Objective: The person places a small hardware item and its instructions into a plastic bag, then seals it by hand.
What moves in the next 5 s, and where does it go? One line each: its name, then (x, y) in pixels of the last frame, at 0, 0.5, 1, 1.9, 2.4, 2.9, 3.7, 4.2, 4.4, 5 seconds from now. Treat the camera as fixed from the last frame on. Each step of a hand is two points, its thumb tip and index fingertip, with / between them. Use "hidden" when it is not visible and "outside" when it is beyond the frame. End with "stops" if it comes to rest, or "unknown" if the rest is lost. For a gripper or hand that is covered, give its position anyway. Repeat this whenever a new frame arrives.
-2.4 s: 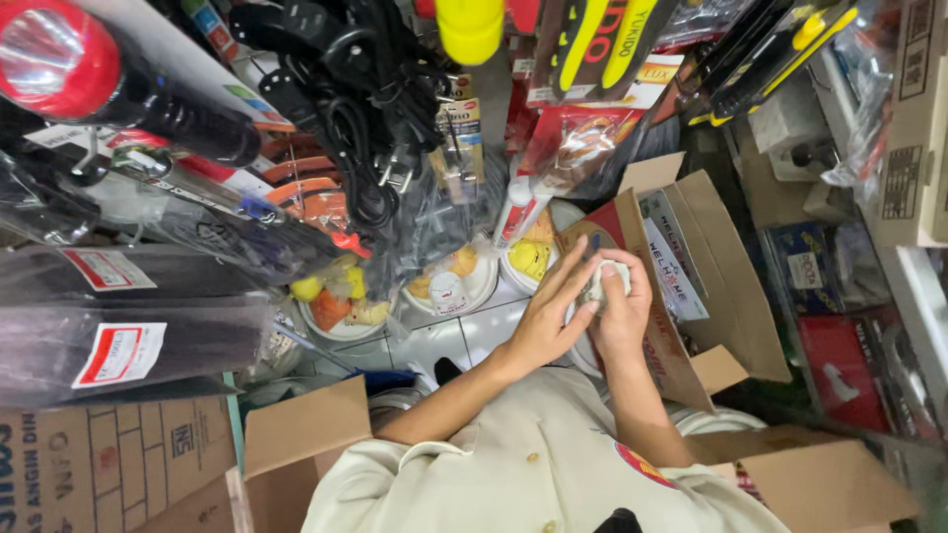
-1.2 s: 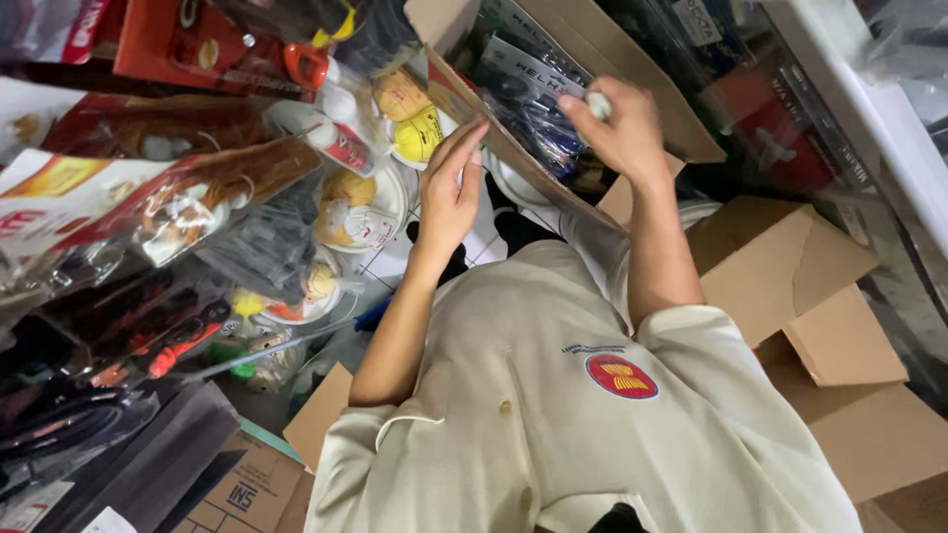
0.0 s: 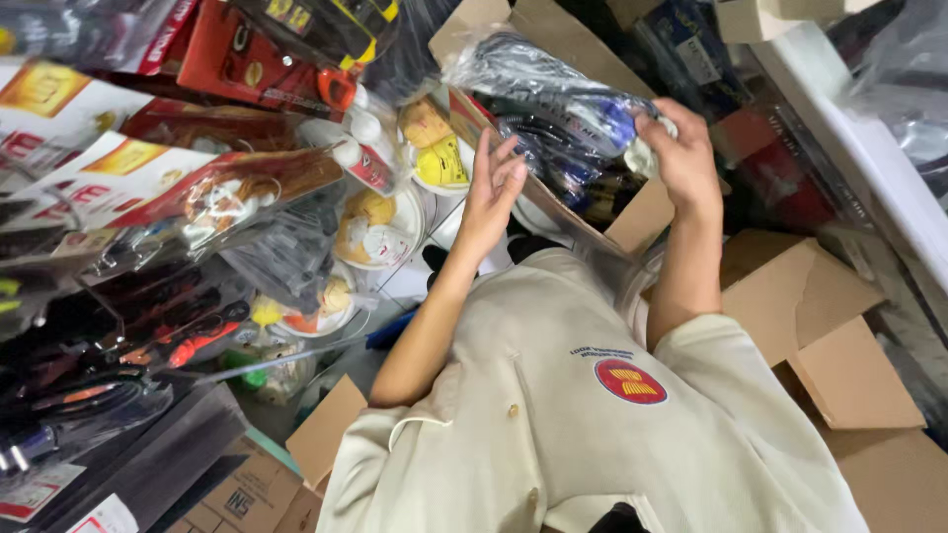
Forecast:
crumpled white cloth: (646, 145) (562, 205) (548, 177) (509, 132) (490, 185) (485, 208) (496, 234) (508, 224) (536, 200) (497, 214)
bagged black cable with blue plug: (545, 96) (462, 128) (495, 198) (487, 194) (449, 179) (440, 182) (432, 213) (456, 207) (457, 212) (447, 187)
left hand: (519, 168)/(488, 127) (434, 118)/(452, 86) (488, 196)/(493, 168) (455, 182)/(478, 171) (428, 189)/(439, 173) (426, 196)/(435, 172) (407, 212)/(424, 198) (430, 208)/(453, 205) (438, 219)/(462, 213) (434, 199)/(424, 152)
right hand: (638, 124)/(635, 116) (546, 208)/(540, 171) (519, 163)/(525, 159) (512, 128)/(509, 109) (490, 196)/(492, 176) (481, 227)/(484, 222) (489, 229)/(482, 213) (491, 222)/(493, 209) (542, 167)/(523, 177) (475, 229)/(489, 208)

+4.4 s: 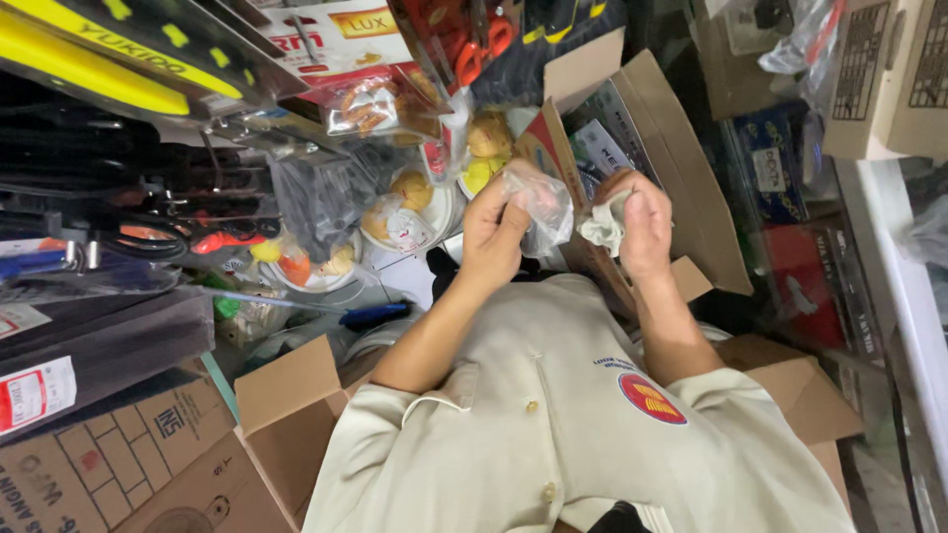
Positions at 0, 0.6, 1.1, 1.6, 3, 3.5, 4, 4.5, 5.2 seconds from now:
crumpled white cloth: (604, 224) (559, 226) (531, 190) (536, 220) (581, 223) (570, 230) (566, 234) (511, 256) (317, 336)
bagged black cable with blue plug: (539, 204) (530, 183) (516, 176) (492, 169) (537, 204) (535, 214) (533, 218) (487, 231) (329, 291)
left hand: (526, 203)/(544, 207) (531, 182)/(531, 141) (496, 175)/(529, 143) (455, 177)/(488, 133) (530, 196)/(537, 187) (529, 201)/(533, 194) (529, 199)/(530, 195) (472, 221)/(473, 219) (267, 327)/(271, 312)
right hand: (624, 195)/(598, 199) (534, 233)/(553, 219) (522, 209)/(525, 191) (530, 246)/(529, 223) (556, 212)/(562, 189) (557, 198)/(549, 188) (554, 207)/(550, 198) (504, 230)/(495, 218) (286, 321)/(287, 310)

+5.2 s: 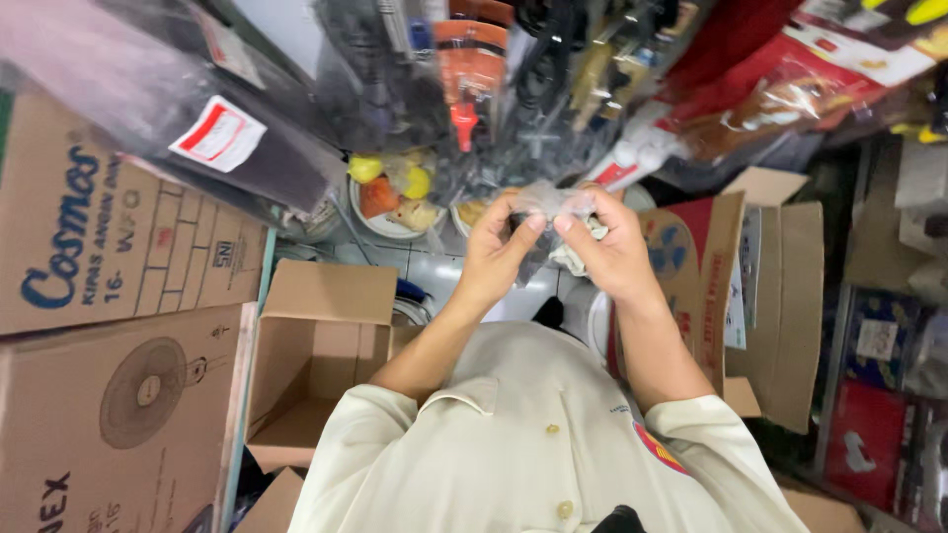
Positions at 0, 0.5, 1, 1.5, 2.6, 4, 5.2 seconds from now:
crumpled white cloth: (578, 247) (410, 166) (373, 54) (369, 33) (473, 179) (925, 210) hidden
bagged black cable with blue plug: (542, 225) (316, 123) outside outside (776, 63) stops
left hand: (538, 220)/(542, 209) (358, 89)/(362, 83) outside outside (466, 163)/(479, 139) (852, 200)/(854, 188) (857, 207)/(856, 197)
right hand: (559, 222)/(561, 214) (391, 150)/(373, 92) (349, 29)/outside (348, 21)/outside (477, 154)/(459, 136) (912, 197)/(934, 178) (769, 251)/(788, 224)

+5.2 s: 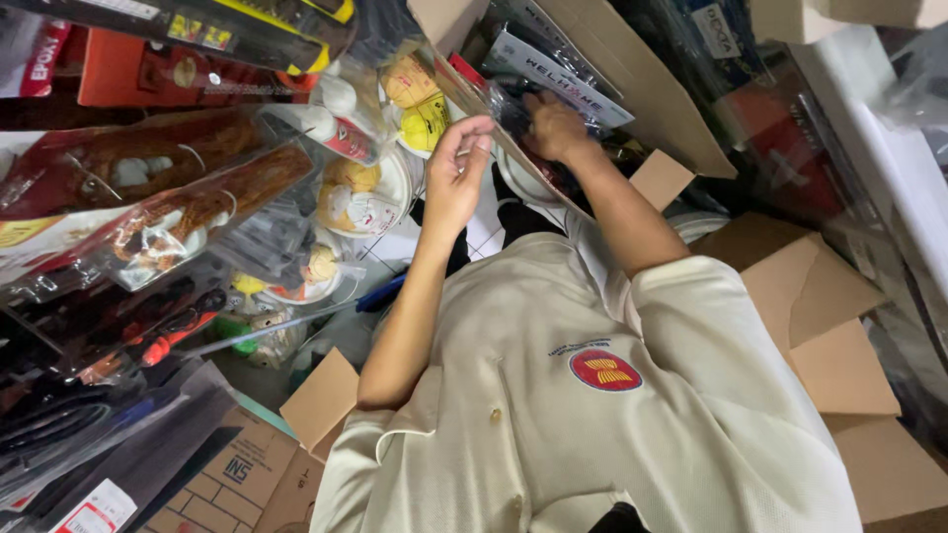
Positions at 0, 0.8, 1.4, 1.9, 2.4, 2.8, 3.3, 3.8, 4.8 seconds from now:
crumpled white cloth: hidden hidden (606, 120) (571, 158) (527, 124) (556, 73) (590, 71) (504, 161) (500, 157)
small clear bag with coiled black cable: (515, 113) (540, 100) (573, 108) (524, 114) (485, 97) (498, 134) (499, 143) (428, 128) (405, 159)
left hand: (485, 140)/(485, 121) (494, 153)/(495, 132) (572, 139)/(553, 82) (538, 147)/(521, 101) (482, 123)/(512, 95) (482, 138)/(509, 106) (489, 150)/(518, 118) (400, 151)/(426, 84) (375, 189)/(407, 119)
right hand: (529, 141)/(528, 97) (566, 131)/(570, 91) (585, 128)/(585, 82) (542, 123)/(555, 116) (527, 158)/(545, 119) (534, 69)/(535, 45) (582, 63)/(589, 31) (492, 189)/(499, 172) (500, 178)/(495, 142)

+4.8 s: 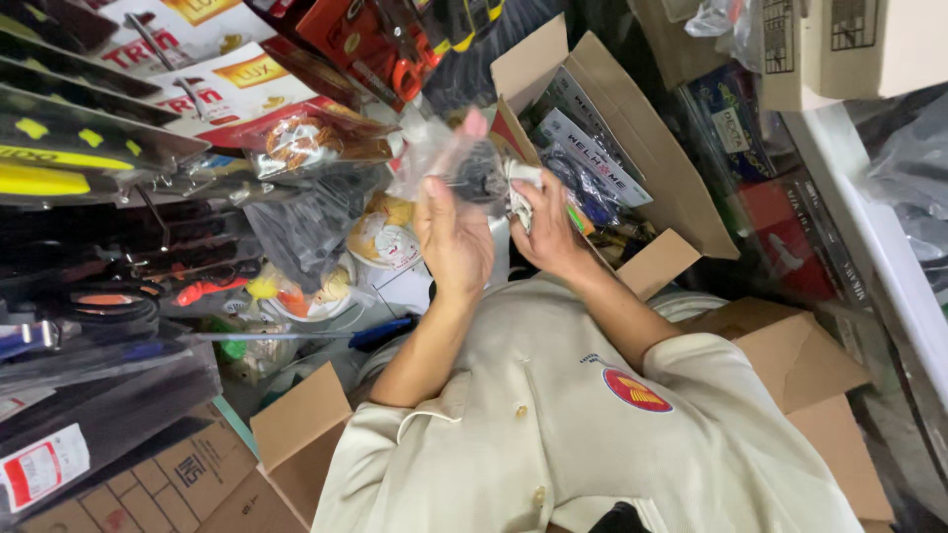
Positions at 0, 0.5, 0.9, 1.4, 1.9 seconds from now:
crumpled white cloth: (521, 191) (546, 226) (524, 197) (525, 147) (526, 194)
small clear bag with coiled black cable: (456, 164) (501, 193) (479, 167) (484, 172) (463, 184)
left hand: (430, 183)/(463, 133) (477, 184)/(503, 174) (499, 179)/(470, 135) (474, 173)/(502, 139) (426, 177)/(455, 132)
right hand: (518, 211)/(521, 176) (520, 253)/(531, 193) (512, 213)/(517, 184) (540, 203)/(546, 160) (529, 217)/(521, 189)

